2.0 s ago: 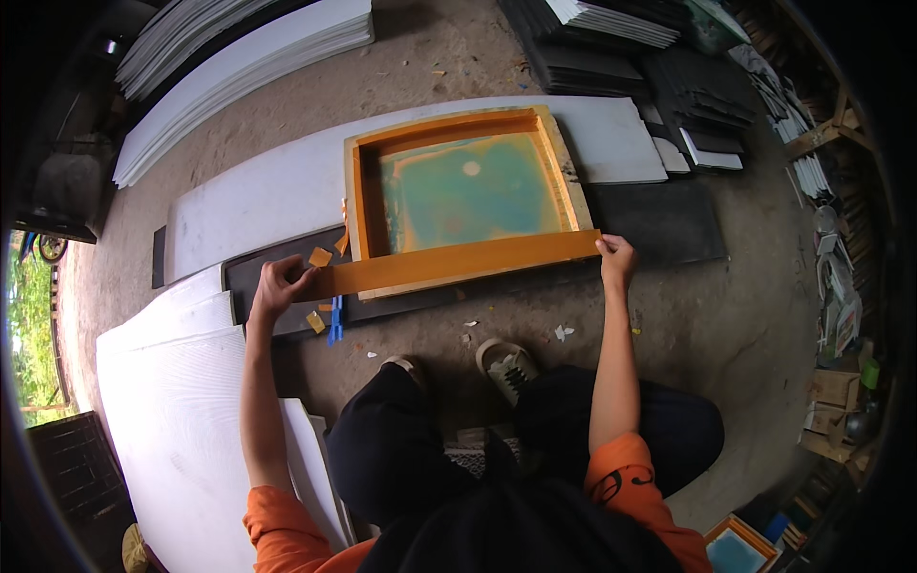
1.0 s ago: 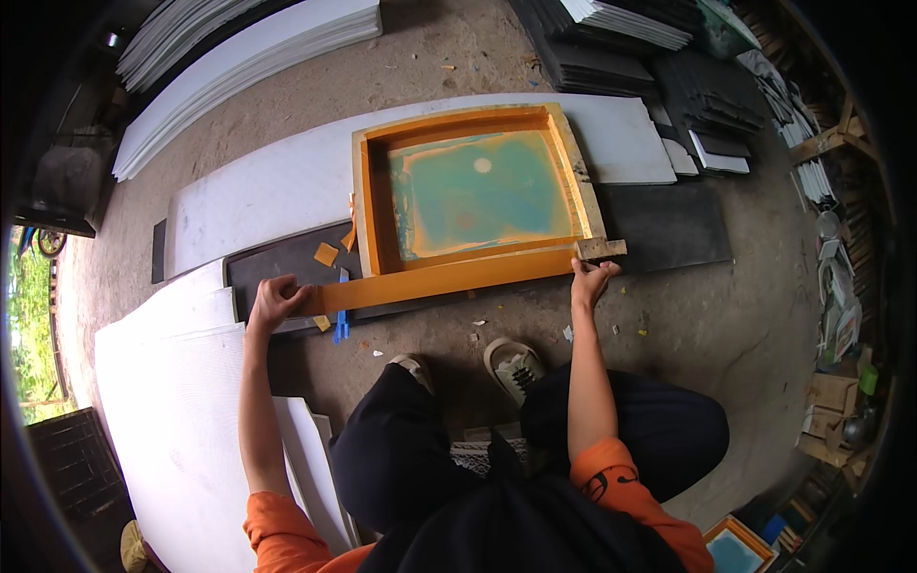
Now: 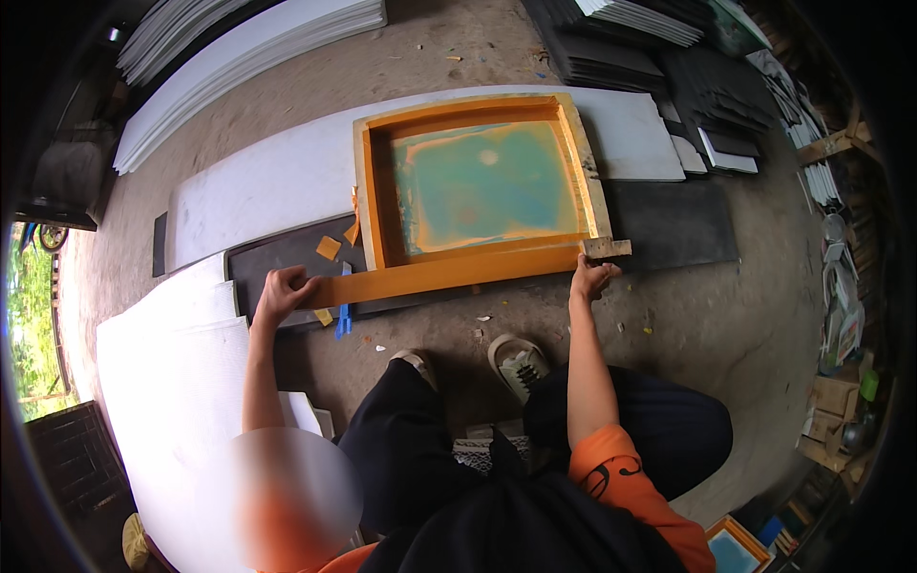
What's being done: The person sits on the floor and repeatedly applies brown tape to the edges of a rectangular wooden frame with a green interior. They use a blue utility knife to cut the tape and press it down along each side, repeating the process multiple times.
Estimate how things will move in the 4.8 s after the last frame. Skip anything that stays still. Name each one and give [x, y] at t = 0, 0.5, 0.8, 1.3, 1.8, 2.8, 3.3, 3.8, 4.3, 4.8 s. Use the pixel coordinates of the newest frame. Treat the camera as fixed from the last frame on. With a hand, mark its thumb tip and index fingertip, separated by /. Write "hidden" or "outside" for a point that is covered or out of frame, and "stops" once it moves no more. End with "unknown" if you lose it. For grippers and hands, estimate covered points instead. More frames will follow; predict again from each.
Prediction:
roll of brown tape: [305, 292] [317, 297] [320, 297] [333, 289] [331, 285] [319, 294] [319, 289] [319, 291] [317, 292] [320, 300]
blue utility knife: [345, 314] [345, 314] [345, 314] [345, 314] [345, 314] [361, 318] [397, 342] [399, 311] [397, 309] [414, 342]
left hand: [316, 278]/[293, 286] [335, 279]/[314, 287] [342, 278]/[322, 287] [351, 273]/[336, 278] [352, 273]/[336, 278] [338, 278]/[326, 283] [337, 274]/[324, 283] [336, 278]/[324, 285] [335, 278]/[323, 286] [338, 285]/[324, 293]
right hand: [582, 254]/[605, 265] [591, 250]/[609, 267] [587, 250]/[608, 269] [594, 247]/[608, 264] [394, 308]/[395, 274] [365, 316]/[381, 310] [400, 341]/[408, 334] [399, 295]/[412, 300] [396, 294]/[409, 300] [411, 332]/[424, 333]

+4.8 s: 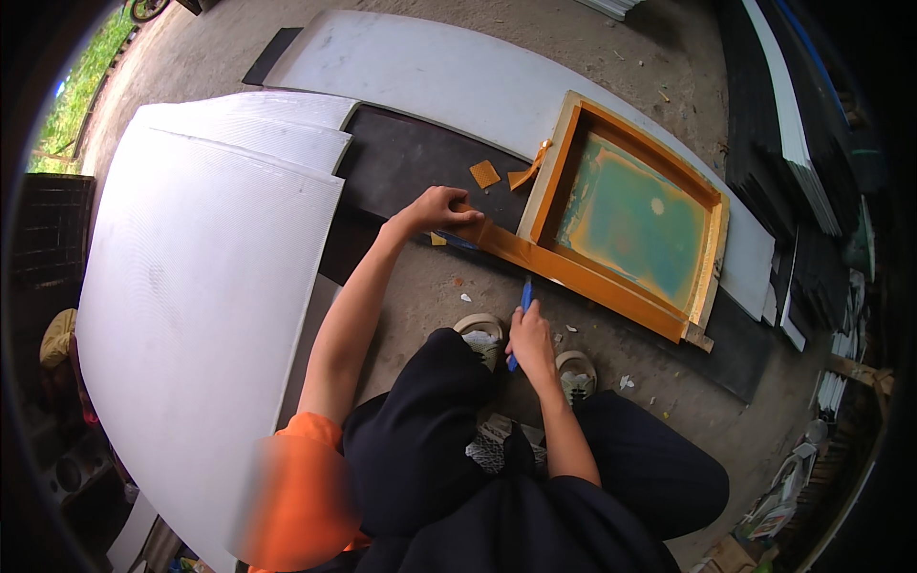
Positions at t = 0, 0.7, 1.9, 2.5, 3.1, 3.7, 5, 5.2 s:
roll of brown tape: [463, 221] [409, 194] [456, 186] stops
blue utility knife: [521, 318] [549, 242] [475, 222] stops
strip of brown tape: [602, 286] [621, 297] [605, 288] [605, 289] [741, 242] [796, 231] [765, 213] [728, 208]
left hand: [482, 218]/[454, 213] [413, 194]/[394, 185] [515, 250]/[505, 252] [518, 254]/[515, 255] [568, 121]/[560, 108] [652, 34]/[634, 20] [626, 61]/[616, 63] [601, 97]/[590, 101]
right hand: [519, 306]/[523, 312] [534, 238]/[547, 241] [678, 336]/[674, 339] [674, 325]/[673, 329] [802, 332]/[803, 328] [828, 321]/[826, 315] [824, 301]/[815, 294] [799, 289]/[790, 289]

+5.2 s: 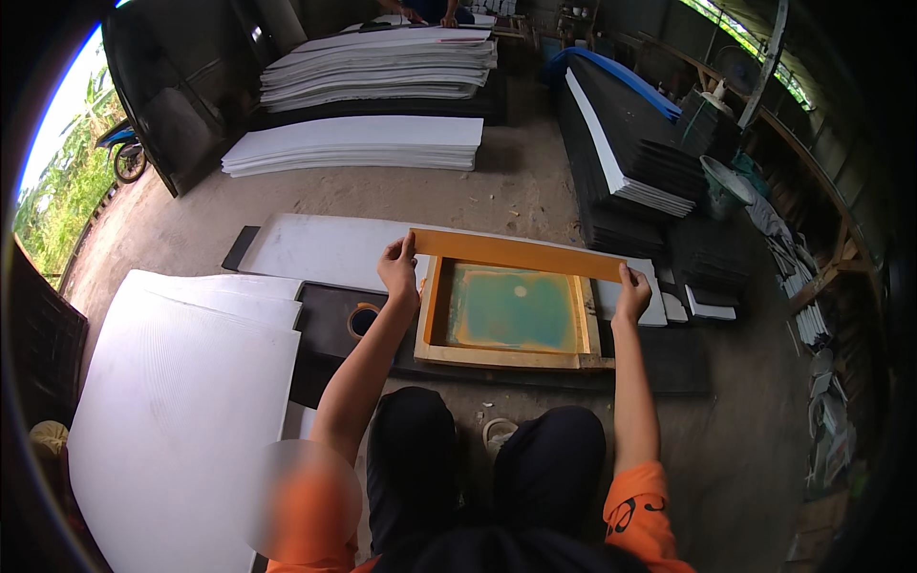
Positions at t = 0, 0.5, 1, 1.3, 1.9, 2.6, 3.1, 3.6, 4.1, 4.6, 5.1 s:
strip of brown tape: [517, 254] [496, 333] [502, 351] [499, 353] [497, 359] [496, 360] [496, 359] [495, 361] [496, 357] [497, 363] [497, 347]
left hand: [410, 235]/[411, 240] [417, 317]/[412, 325] [432, 336]/[421, 340] [429, 339]/[418, 341] [429, 350]/[422, 346] [426, 357]/[420, 349] [417, 351]/[417, 346] [424, 351]/[408, 337] [444, 377]/[467, 331] [425, 365]/[451, 340] [434, 353]/[454, 322]
right hand: [623, 264]/[622, 271] [574, 333]/[579, 339] [577, 350]/[586, 344] [573, 353]/[578, 352] [572, 362]/[575, 363] [571, 360]/[573, 364] [571, 360]/[573, 363] [571, 358]/[582, 358] [477, 380]/[474, 358] [567, 382]/[563, 365] [570, 368]/[566, 349]

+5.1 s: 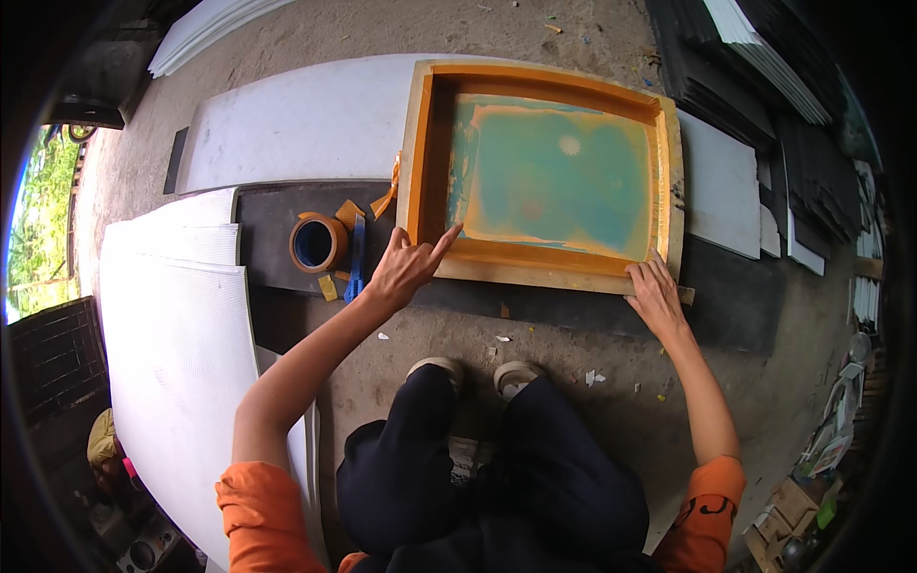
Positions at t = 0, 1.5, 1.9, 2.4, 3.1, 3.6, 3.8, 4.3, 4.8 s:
left hand: [429, 267]/[457, 223] [405, 273]/[435, 255] [405, 272]/[436, 256] [391, 284]/[415, 264] [459, 299]/[439, 249] [451, 261]/[403, 240] [433, 259]/[393, 245] [417, 256]/[400, 246] [414, 257]/[401, 244]
right hand: [632, 298]/[632, 270] [643, 291]/[636, 279] [644, 288]/[635, 277] [647, 301]/[642, 289] [558, 302]/[565, 265] [520, 297]/[535, 259] [545, 295]/[561, 258] [504, 293]/[516, 254] [479, 269]/[480, 251]

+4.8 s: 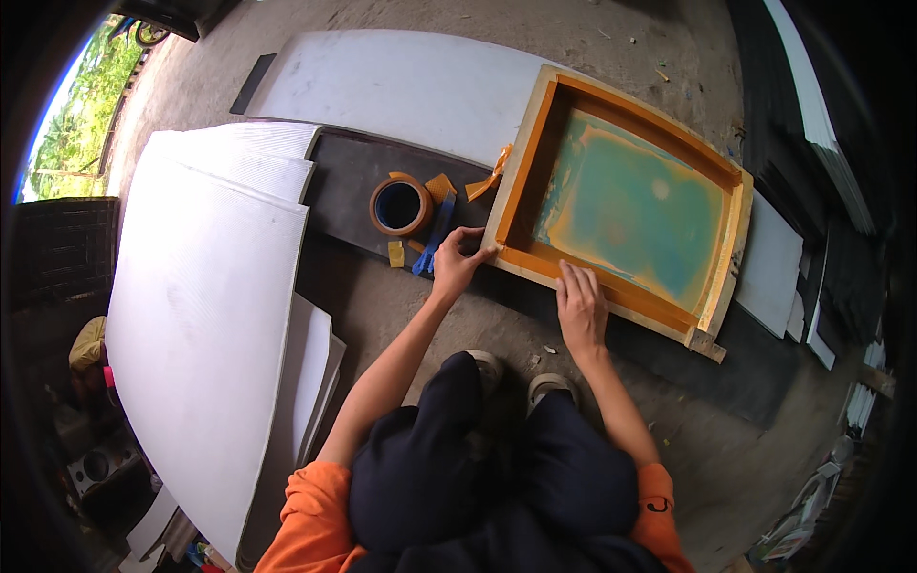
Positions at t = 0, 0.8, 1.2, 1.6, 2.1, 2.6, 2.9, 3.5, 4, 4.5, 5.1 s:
strip of brown tape: [592, 289] [591, 293] [591, 297] [591, 299] [590, 299] [592, 294] [596, 294] [595, 298] [578, 300] stops
left hand: [496, 249]/[484, 232] [494, 250]/[483, 236] [496, 245]/[479, 233] [498, 244]/[473, 235] [492, 243]/[473, 238] [492, 242]/[476, 232] [494, 239]/[489, 216] [652, 326]/[663, 314] [647, 346]/[655, 341] [645, 349]/[660, 346] [645, 349]/[667, 347]
right hand: [558, 280]/[563, 263] [506, 243]/[514, 247] [512, 256]/[514, 257] [515, 258]/[516, 255] [519, 272]/[531, 260] [611, 297]/[610, 290] [669, 330]/[677, 313] [700, 348]/[714, 342] [666, 365]/[687, 360] stops

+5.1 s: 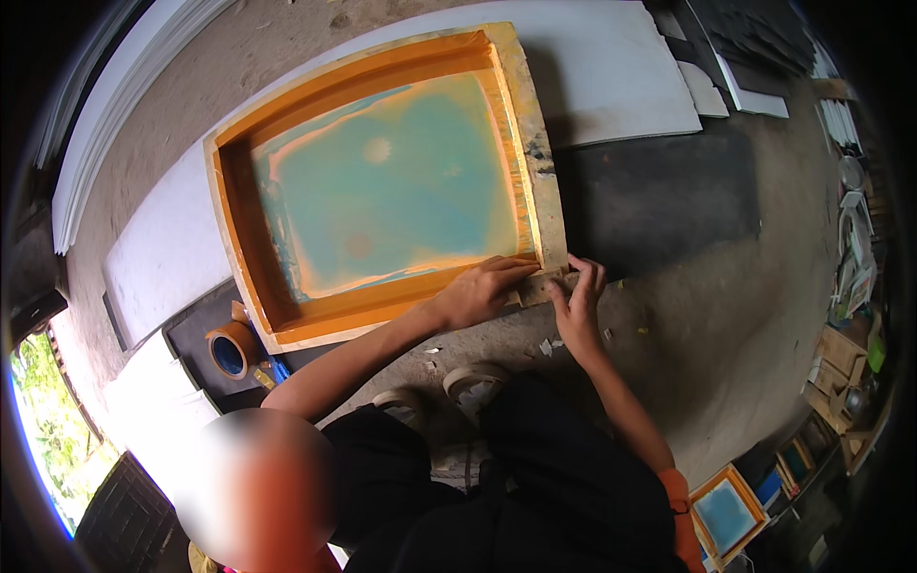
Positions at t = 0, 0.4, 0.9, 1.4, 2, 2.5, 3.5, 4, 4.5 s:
roll of brown tape: [232, 351] [232, 351] [232, 351] [232, 351] [232, 351] [243, 338] [290, 569] [348, 480] [365, 417]
strip of brown tape: [394, 307] [397, 302] [387, 301] [391, 291] [390, 278] stops
left hand: [510, 291]/[535, 266] [518, 278]/[529, 247] [502, 293]/[503, 245] [471, 346]/[500, 306] [281, 411]/[272, 393] [267, 348]/[252, 337] outside/[220, 564] outside/[326, 516] [394, 513]/[337, 437]
right hand: [547, 284]/[571, 258] [545, 280]/[569, 254] [540, 275]/[563, 242] [544, 278]/[552, 242] [392, 248]/[375, 228] [275, 315]/[270, 311] outside [487, 483]/[492, 447] [549, 385]/[560, 356]

